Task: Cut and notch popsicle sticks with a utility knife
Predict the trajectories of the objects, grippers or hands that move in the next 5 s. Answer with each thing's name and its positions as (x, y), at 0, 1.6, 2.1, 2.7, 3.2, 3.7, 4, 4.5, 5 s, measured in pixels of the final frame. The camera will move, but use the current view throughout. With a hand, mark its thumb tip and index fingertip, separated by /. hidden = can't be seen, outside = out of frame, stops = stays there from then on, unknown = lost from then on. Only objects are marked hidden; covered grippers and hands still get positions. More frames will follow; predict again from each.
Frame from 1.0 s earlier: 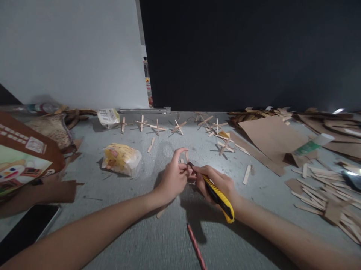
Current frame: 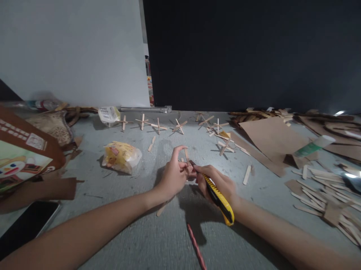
yellow and black utility knife: (215, 193) (213, 198) (210, 198) (213, 200) (218, 195) (218, 195) (217, 195) (216, 195) (218, 192)

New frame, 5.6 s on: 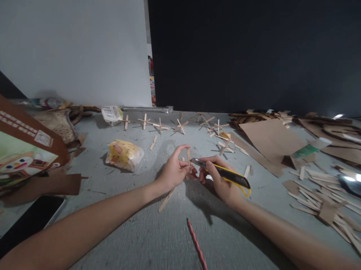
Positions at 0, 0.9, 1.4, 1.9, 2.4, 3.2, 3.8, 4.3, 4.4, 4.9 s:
yellow and black utility knife: (222, 173) (220, 181) (220, 177) (236, 170) (208, 182) (210, 184) (228, 188) (222, 192) (220, 191) (220, 184)
left hand: (199, 167)/(192, 148) (196, 167)/(191, 149) (198, 166)/(191, 147) (201, 165)/(191, 147) (199, 175)/(198, 152) (201, 165)/(190, 148) (201, 168)/(195, 150) (197, 168)/(193, 150) (198, 169)/(192, 150) (198, 167)/(189, 149)
right hand: (205, 161)/(200, 163) (202, 167)/(196, 166) (204, 164)/(198, 164) (218, 156)/(208, 159) (197, 168)/(194, 167) (198, 167)/(196, 169) (212, 173)/(200, 168) (206, 174)/(196, 170) (205, 173)/(196, 170) (205, 166)/(196, 165)

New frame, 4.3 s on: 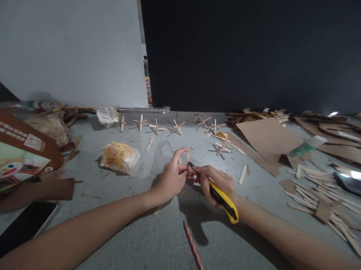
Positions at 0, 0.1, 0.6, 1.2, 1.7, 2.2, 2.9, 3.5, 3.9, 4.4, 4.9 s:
yellow and black utility knife: (218, 194) (216, 193) (216, 185) (218, 183) (219, 203) (218, 193) (233, 188) (223, 179) (221, 180) (221, 174) (224, 180)
wooden popsicle stick: (188, 162) (187, 162) (185, 159) (186, 159) (183, 159) (186, 160) (191, 165) (189, 172) stops
left hand: (194, 170)/(189, 151) (194, 170)/(188, 151) (194, 169)/(186, 150) (194, 166)/(186, 150) (194, 162)/(181, 148) (195, 167)/(187, 149) (193, 175)/(195, 153) (198, 180)/(192, 164) (195, 179)/(192, 165) (191, 178)/(192, 166) (194, 179)/(191, 166)
right hand: (202, 176)/(192, 172) (201, 175)/(192, 172) (201, 167)/(192, 167) (205, 167)/(194, 166) (206, 186)/(192, 178) (199, 174)/(194, 171) (213, 169)/(205, 169) (202, 167)/(197, 174) stops

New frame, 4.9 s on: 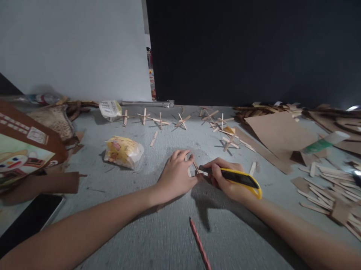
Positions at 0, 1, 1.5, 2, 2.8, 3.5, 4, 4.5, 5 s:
yellow and black utility knife: (232, 177) (230, 178) (229, 177) (229, 169) (235, 160) (211, 182) stops
right hand: (208, 163)/(203, 171) (208, 166)/(203, 172) (207, 165)/(203, 172) (205, 160)/(203, 169) (214, 154)/(210, 161) (203, 172)/(190, 165) (200, 172)/(197, 174) stops

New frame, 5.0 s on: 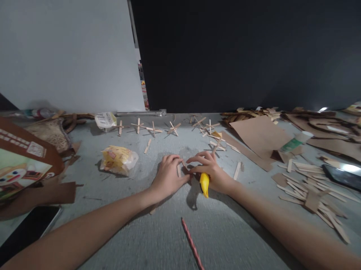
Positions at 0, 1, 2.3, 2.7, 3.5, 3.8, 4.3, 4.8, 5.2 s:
yellow and black utility knife: (204, 182) (223, 179) (218, 181) (217, 184) (213, 186) (212, 184) (214, 176) (210, 180) (205, 183)
wooden popsicle stick: (186, 167) (182, 159) (178, 156) (183, 157) (185, 158) (185, 158) (184, 158) (182, 157) (180, 156)
left hand: (189, 175)/(185, 162) (188, 169)/(181, 150) (183, 157)/(184, 162) (189, 160)/(190, 171) (186, 163)/(185, 174) (186, 164)/(185, 173) (191, 159)/(187, 171) (186, 162)/(185, 169) (187, 162)/(184, 169)
right hand: (191, 175)/(189, 176) (207, 165)/(198, 161) (203, 169)/(195, 158) (202, 171)/(192, 163) (196, 171)/(190, 166) (195, 169)/(190, 165) (197, 162)/(191, 161) (194, 165)/(189, 162) (191, 168)/(186, 164)

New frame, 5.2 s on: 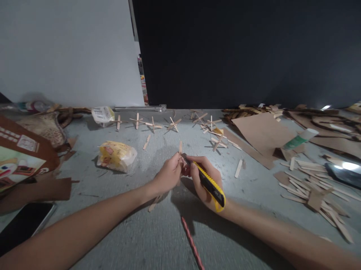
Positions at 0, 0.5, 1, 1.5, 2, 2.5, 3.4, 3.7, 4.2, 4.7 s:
yellow and black utility knife: (206, 181) (210, 173) (212, 162) (209, 178) (200, 181) (198, 181) (203, 180) (205, 181) (222, 178) (223, 171)
wooden popsicle stick: (180, 152) (179, 152) (178, 151) (184, 153) (188, 156) (189, 156) (180, 152) (181, 152) (183, 151) (176, 151)
left hand: (188, 159)/(185, 166) (187, 155)/(184, 164) (187, 154)/(183, 164) (188, 160)/(189, 164) (188, 167)/(192, 167) (189, 167)/(195, 164) (186, 154)/(185, 154) (186, 155)/(182, 159) (187, 155)/(181, 162) (184, 155)/(183, 155)
right hand: (191, 165)/(187, 161) (194, 159)/(189, 157) (196, 152)/(190, 153) (198, 157)/(191, 157) (192, 160)/(184, 158) (192, 161)/(186, 162) (192, 161)/(191, 164) (192, 162)/(192, 165) (204, 162)/(200, 160) (206, 158)/(194, 157)

